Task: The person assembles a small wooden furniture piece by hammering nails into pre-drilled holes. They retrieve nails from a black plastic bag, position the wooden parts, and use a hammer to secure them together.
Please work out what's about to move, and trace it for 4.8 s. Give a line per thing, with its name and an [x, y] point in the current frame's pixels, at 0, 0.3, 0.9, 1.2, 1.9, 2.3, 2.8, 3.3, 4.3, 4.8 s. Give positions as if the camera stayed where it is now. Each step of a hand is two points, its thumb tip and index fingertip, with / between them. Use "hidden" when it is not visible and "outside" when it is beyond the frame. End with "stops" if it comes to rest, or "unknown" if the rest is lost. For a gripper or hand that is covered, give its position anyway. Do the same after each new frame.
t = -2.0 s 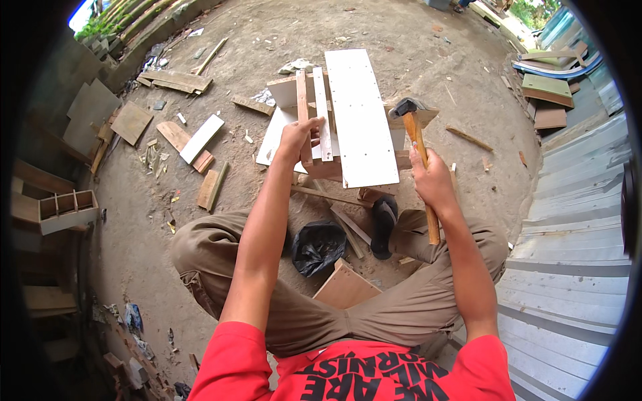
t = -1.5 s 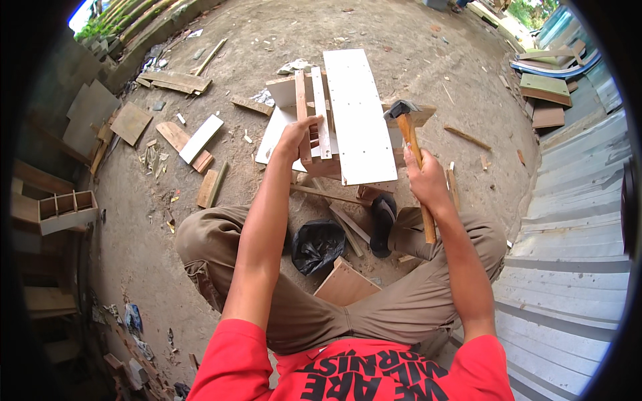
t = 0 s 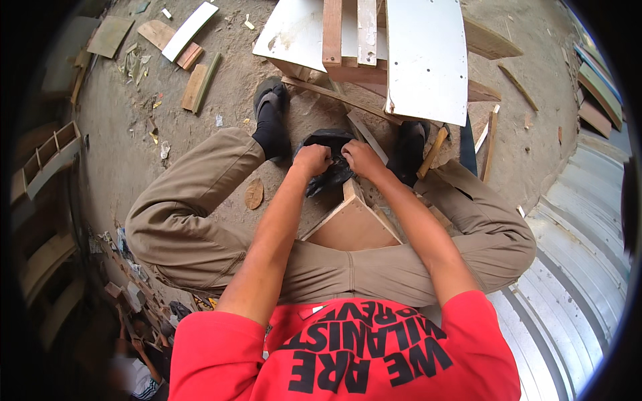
left hand: [330, 164]/[327, 159] [325, 175]/[325, 163] [321, 166]/[321, 159] [328, 157]/[329, 145] [327, 174]/[327, 170] [318, 170]/[324, 159] [313, 177]/[322, 159] [311, 178]/[320, 159] [321, 143]/[322, 144] [313, 167]/[319, 161]
right hand: [347, 154]/[345, 152] [341, 158]/[338, 153] [340, 155]/[340, 150] [345, 150]/[346, 145] [352, 171]/[343, 171] [348, 172]/[338, 163] [341, 167]/[334, 167] [339, 167]/[337, 166] [332, 140]/[330, 141] [341, 160]/[341, 155]

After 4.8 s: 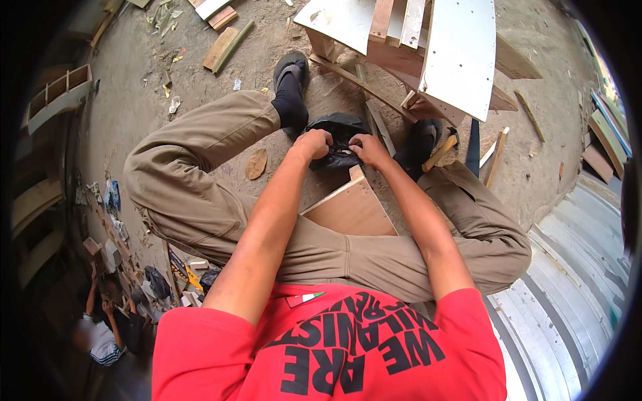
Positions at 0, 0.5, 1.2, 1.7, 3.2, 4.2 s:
claw hammer with wooden handle: [442, 149] [442, 149] [442, 149] [442, 149] [442, 151] [548, 108]
wooden furniture piece with white panels: [419, 45] [419, 45] [419, 45] [419, 45] [419, 45] [427, 25]
small metal nails: hidden hidden [336, 143] [341, 130] [322, 61] [386, 19]
left hand: [322, 148]/[328, 144] [327, 161]/[328, 160] [338, 145]/[340, 144] [341, 132]/[337, 133] [328, 62]/[332, 61] [387, 15]/[394, 17]
right hand: [350, 147]/[351, 143] [341, 157]/[345, 155] [339, 144]/[340, 144] [343, 130]/[346, 130] [434, 136]/[442, 143] [501, 103]/[511, 111]

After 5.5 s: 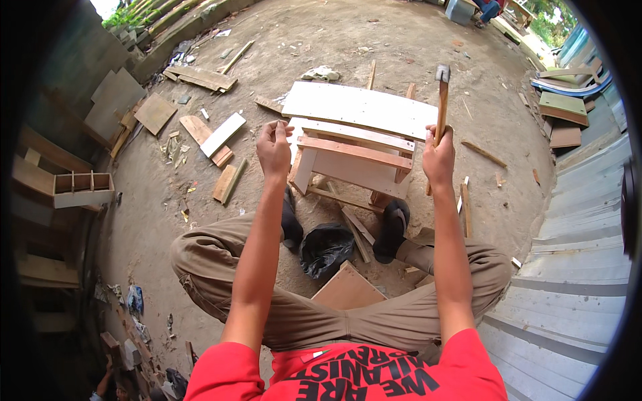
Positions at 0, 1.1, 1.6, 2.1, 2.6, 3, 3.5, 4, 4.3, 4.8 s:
claw hammer with wooden handle: [441, 115] [361, 136] [356, 129] [315, 120] [326, 117] [330, 115] [330, 115] [326, 110] [328, 123] [323, 112]
small metal nails: [280, 124] hidden hidden hidden hidden [304, 130] stops
left hand: [280, 123]/[287, 124] [300, 140]/[305, 140] [302, 136]/[301, 136] [299, 135]/[300, 136] [296, 131]/[297, 131] [301, 130]/[302, 129] [305, 131]/[304, 128] stops
right hand: [429, 133]/[432, 130] [377, 164]/[374, 147] [372, 162]/[370, 145] [336, 155]/[333, 134] [342, 150]/[341, 133] [342, 144]/[343, 137] [343, 147]/[344, 137] [338, 139]/[341, 127] [337, 156]/[343, 151] [333, 150]/[339, 150]

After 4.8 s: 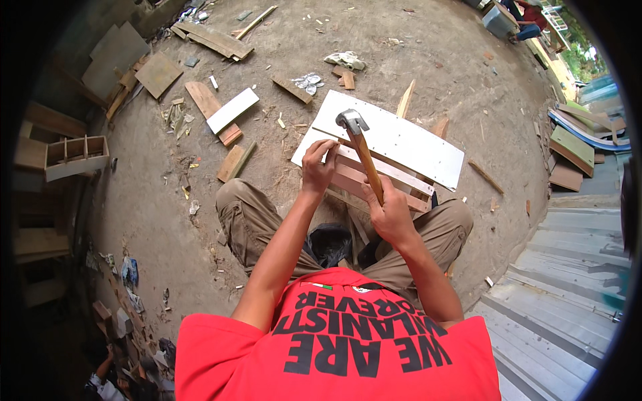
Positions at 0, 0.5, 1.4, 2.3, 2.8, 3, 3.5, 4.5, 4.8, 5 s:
claw hammer with wooden handle: [365, 155] [359, 170] [368, 179] [361, 169] [362, 165] [372, 160] [366, 168] [369, 183] [371, 180] [369, 167]
right hand: [364, 190]/[368, 185] [363, 194]/[366, 187] [366, 200]/[371, 202] [362, 197]/[366, 187] [367, 195]/[369, 187] [371, 196]/[371, 184] [371, 195]/[373, 188] [371, 209]/[373, 203] [374, 206]/[374, 203] [373, 196]/[372, 193]

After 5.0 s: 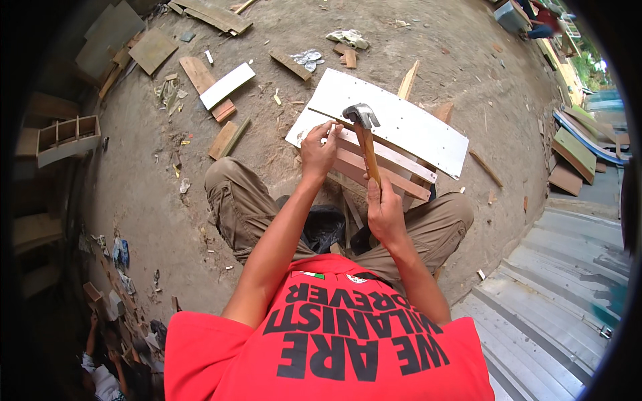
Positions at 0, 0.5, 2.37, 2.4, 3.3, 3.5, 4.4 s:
claw hammer with wooden handle: [368, 150] [356, 156] [358, 156] [357, 156] [371, 148] [360, 160] [365, 153]
left hand: [340, 128]/[335, 123] [340, 128]/[333, 123] [334, 138]/[335, 125] [334, 138]/[335, 125] [336, 136]/[335, 123] [345, 148]/[335, 127] [348, 148]/[336, 124]

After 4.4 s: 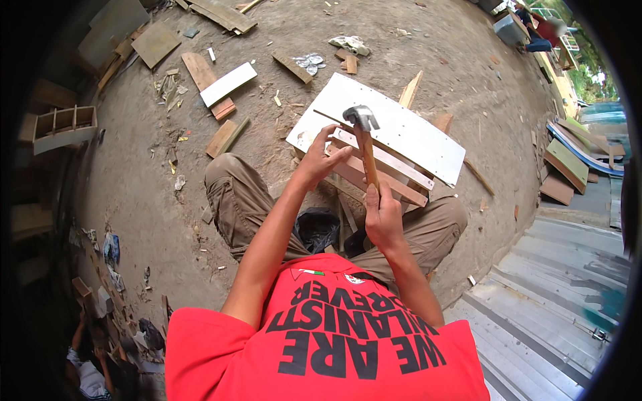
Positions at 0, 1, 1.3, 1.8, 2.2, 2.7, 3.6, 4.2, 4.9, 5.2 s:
claw hammer with wooden handle: [367, 155] [366, 164] [364, 166] [366, 168] [359, 162] [375, 157] [364, 158] [387, 149] [367, 153] [366, 156]
left hand: [349, 150]/[338, 126] [345, 149]/[334, 128] [333, 142]/[332, 128] [332, 142]/[333, 131] [334, 141]/[336, 129] [335, 140]/[338, 129] stops
right hand: [369, 188]/[369, 181] [369, 194]/[367, 189] [364, 195]/[365, 190] [366, 196]/[363, 192] [363, 191]/[363, 185] [374, 189]/[374, 188] [366, 189]/[368, 184] [384, 179]/[384, 178] [370, 183]/[372, 182] [369, 184]/[372, 180]

